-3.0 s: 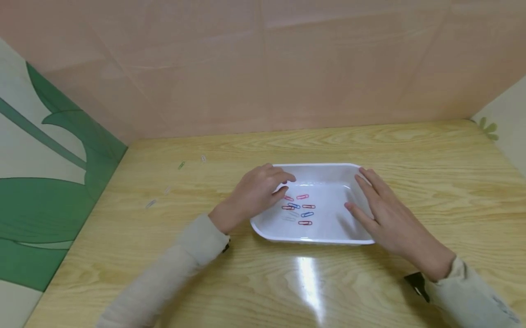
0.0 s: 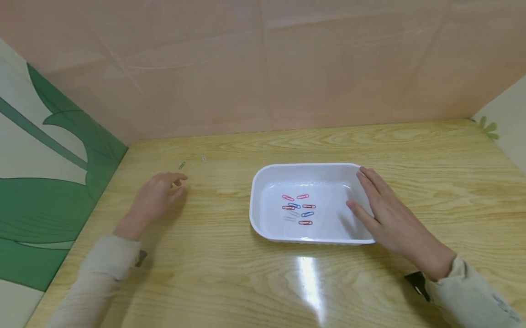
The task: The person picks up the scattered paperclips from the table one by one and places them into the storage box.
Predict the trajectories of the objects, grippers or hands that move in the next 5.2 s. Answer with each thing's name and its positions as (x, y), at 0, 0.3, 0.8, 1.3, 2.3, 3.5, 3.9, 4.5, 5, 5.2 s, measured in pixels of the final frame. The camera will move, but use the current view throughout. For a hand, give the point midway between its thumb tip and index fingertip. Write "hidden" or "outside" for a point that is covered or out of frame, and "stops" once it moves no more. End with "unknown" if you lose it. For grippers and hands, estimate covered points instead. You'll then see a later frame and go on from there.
white paperclip: hidden hidden hidden hidden hidden (188, 184) (203, 179) (229, 181) (256, 182) (265, 184)
left hand: (193, 184) (188, 185) (180, 189) (179, 193) (179, 199) (197, 184) (213, 180) (239, 182) (265, 185) (274, 186)

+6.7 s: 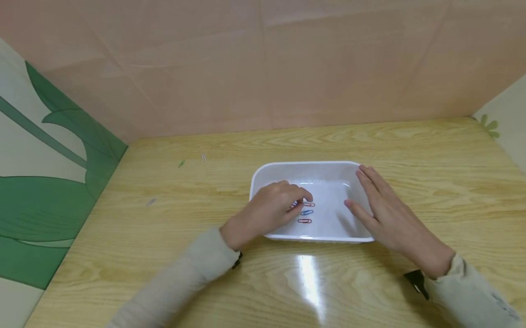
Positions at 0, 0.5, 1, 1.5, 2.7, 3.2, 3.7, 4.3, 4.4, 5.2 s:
white paperclip: (306, 201) (316, 207) (316, 212) (315, 218) stops
left hand: (316, 203) (325, 207) (325, 212) (323, 212) (296, 194) (280, 192) (260, 190) (237, 192) (233, 192) (200, 192)

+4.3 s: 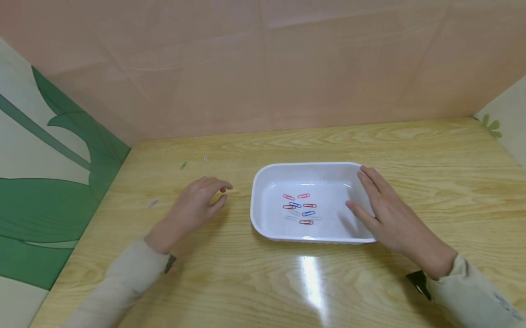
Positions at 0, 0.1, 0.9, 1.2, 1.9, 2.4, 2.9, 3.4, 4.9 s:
blue paperclip: (154, 203) (154, 203) hidden hidden hidden hidden hidden hidden (187, 190)
left hand: (239, 192) (235, 193) (201, 193) (189, 193) (173, 196) (167, 199) (164, 202) (165, 204) (197, 191)

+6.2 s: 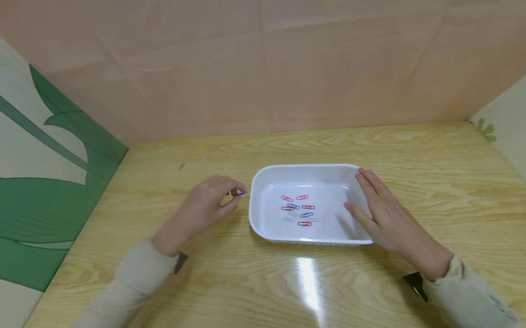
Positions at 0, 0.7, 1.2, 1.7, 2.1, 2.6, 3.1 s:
blue paperclip: (241, 194) (268, 196) (281, 200) (289, 203) (290, 207) (291, 213) (291, 215)
left hand: (252, 195) (278, 198) (291, 203) (299, 207) (300, 210) (300, 212) (301, 206)

